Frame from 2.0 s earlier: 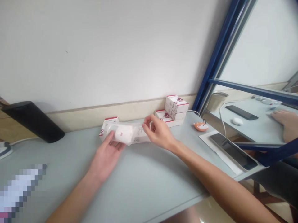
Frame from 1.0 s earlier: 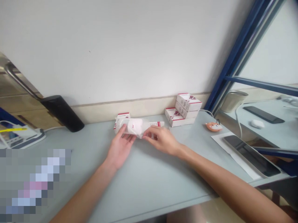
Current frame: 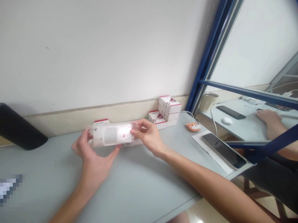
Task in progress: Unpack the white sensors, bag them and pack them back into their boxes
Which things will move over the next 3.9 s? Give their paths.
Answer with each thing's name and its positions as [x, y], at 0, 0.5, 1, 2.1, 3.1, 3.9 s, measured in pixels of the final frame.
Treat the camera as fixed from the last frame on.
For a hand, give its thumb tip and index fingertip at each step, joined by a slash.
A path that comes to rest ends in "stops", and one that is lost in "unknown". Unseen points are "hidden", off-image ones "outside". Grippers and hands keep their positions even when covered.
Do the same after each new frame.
white sensor in clear plastic bag: [112, 135] [120, 153] [117, 150] [112, 164] [111, 138] [117, 153]
left hand: [121, 145]/[87, 128] [129, 155]/[123, 138] [125, 156]/[123, 138] [114, 145]/[127, 142] [104, 139]/[121, 139] unknown
right hand: [131, 132]/[134, 128] [125, 140]/[123, 141] [122, 146]/[122, 137] [126, 136]/[122, 135] [132, 135]/[128, 128] [112, 174]/[108, 142]

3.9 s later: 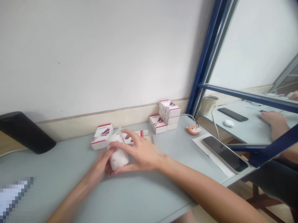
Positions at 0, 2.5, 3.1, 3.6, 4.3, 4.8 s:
white sensor in clear plastic bag: [118, 156] [125, 137] hidden hidden hidden hidden
red and white sensor box: [139, 135] [122, 143] [124, 150] [125, 151] [125, 153] [126, 149]
right hand: [114, 176]/[110, 146] [126, 142]/[129, 129] [135, 139]/[126, 131] [134, 133]/[133, 131] [134, 138]/[130, 139] [133, 136]/[133, 137]

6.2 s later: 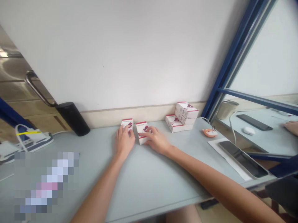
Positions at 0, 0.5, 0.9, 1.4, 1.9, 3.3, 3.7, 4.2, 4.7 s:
red and white sensor box: [143, 132] [136, 125] [138, 123] stops
red and white sensor box: [174, 123] [174, 123] [171, 119] [169, 120] [152, 133] [149, 132] [147, 129] [151, 129] [152, 131]
small white mounting bracket: hidden hidden hidden hidden hidden [151, 133] [151, 130] [165, 115] [165, 128]
left hand: [130, 130]/[131, 126] [132, 132]/[133, 125] [133, 133]/[139, 126] [133, 134]/[138, 126] [149, 130]/[139, 119] [152, 138]/[149, 129] [149, 134]/[147, 130] [149, 135]/[150, 130] [149, 136]/[152, 131]
right hand: [146, 142]/[139, 134] [139, 135]/[133, 127] [168, 124]/[167, 117] [169, 124]/[167, 117] [156, 128]/[152, 122] [158, 129]/[156, 129] [157, 129]/[152, 127] [167, 116]/[168, 117] [164, 123]/[161, 122]

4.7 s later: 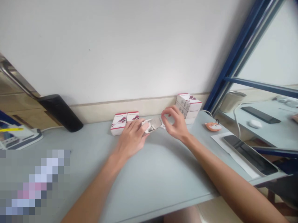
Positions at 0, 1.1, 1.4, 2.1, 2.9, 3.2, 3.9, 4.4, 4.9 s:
red and white sensor box: [148, 127] [145, 125] [146, 126] [148, 128] [150, 123] [148, 127] [177, 117] [179, 124] [179, 124]
white motion sensor with antenna: hidden [145, 124] [146, 126] [148, 126] [160, 115] [186, 105] [211, 104] [205, 105] [160, 130]
clear plastic bag: hidden hidden hidden hidden [167, 108] [186, 106] [218, 102] [215, 102] [166, 123]
left hand: [146, 132]/[149, 127] [142, 131]/[144, 123] [144, 131]/[146, 125] [147, 133]/[153, 127] [151, 132]/[145, 112] [147, 131]/[138, 111] [178, 112]/[172, 108] [172, 112]/[167, 110] [159, 136]/[162, 134]
right hand: [163, 118]/[160, 117] [165, 123]/[166, 123] [166, 119]/[165, 121] [151, 125]/[151, 124] [168, 106]/[167, 109] [206, 92]/[201, 97] [238, 94]/[234, 97] [232, 92]/[227, 96] [170, 114]/[167, 117]

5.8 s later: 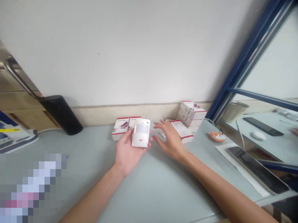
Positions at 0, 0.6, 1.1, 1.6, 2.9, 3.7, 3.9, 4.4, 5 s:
white motion sensor with antenna: [141, 133] [148, 139] [149, 141] [151, 142] [157, 152] stops
left hand: [135, 129]/[142, 125] [143, 135]/[146, 130] [144, 139]/[147, 132] [146, 138]/[154, 137] [153, 143]/[164, 152] [151, 145]/[162, 146] stops
right hand: [156, 136]/[154, 130] [162, 126]/[157, 128] [161, 127]/[157, 131] [161, 127]/[159, 132] [215, 99]/[209, 106] [216, 100]/[215, 110] [217, 99]/[216, 111] [215, 101]/[211, 104] [214, 100]/[212, 104]

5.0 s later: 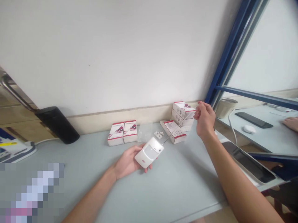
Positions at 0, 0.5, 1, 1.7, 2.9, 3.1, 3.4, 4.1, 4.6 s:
white motion sensor with antenna: [149, 153] [149, 153] [149, 153] [148, 155] [138, 146] [138, 146] [133, 138] [126, 136] [131, 139]
clear plastic bag: [145, 131] [145, 131] [145, 131] [145, 131] [145, 131] [145, 131] [145, 131] [145, 131] [157, 127]
left hand: [143, 148]/[154, 148] [143, 148]/[154, 147] [143, 149]/[154, 148] [142, 149]/[152, 148] [133, 143]/[141, 141] [133, 142]/[140, 140] [126, 138]/[134, 134] [121, 136]/[129, 130] [126, 137]/[131, 132]
right hand: [199, 101]/[199, 104] [198, 102]/[199, 104] [198, 102]/[200, 105] [197, 104]/[200, 106] [152, 136]/[150, 137] [152, 136]/[149, 135] [154, 135]/[150, 125] [150, 141]/[147, 139] [173, 116]/[173, 119]

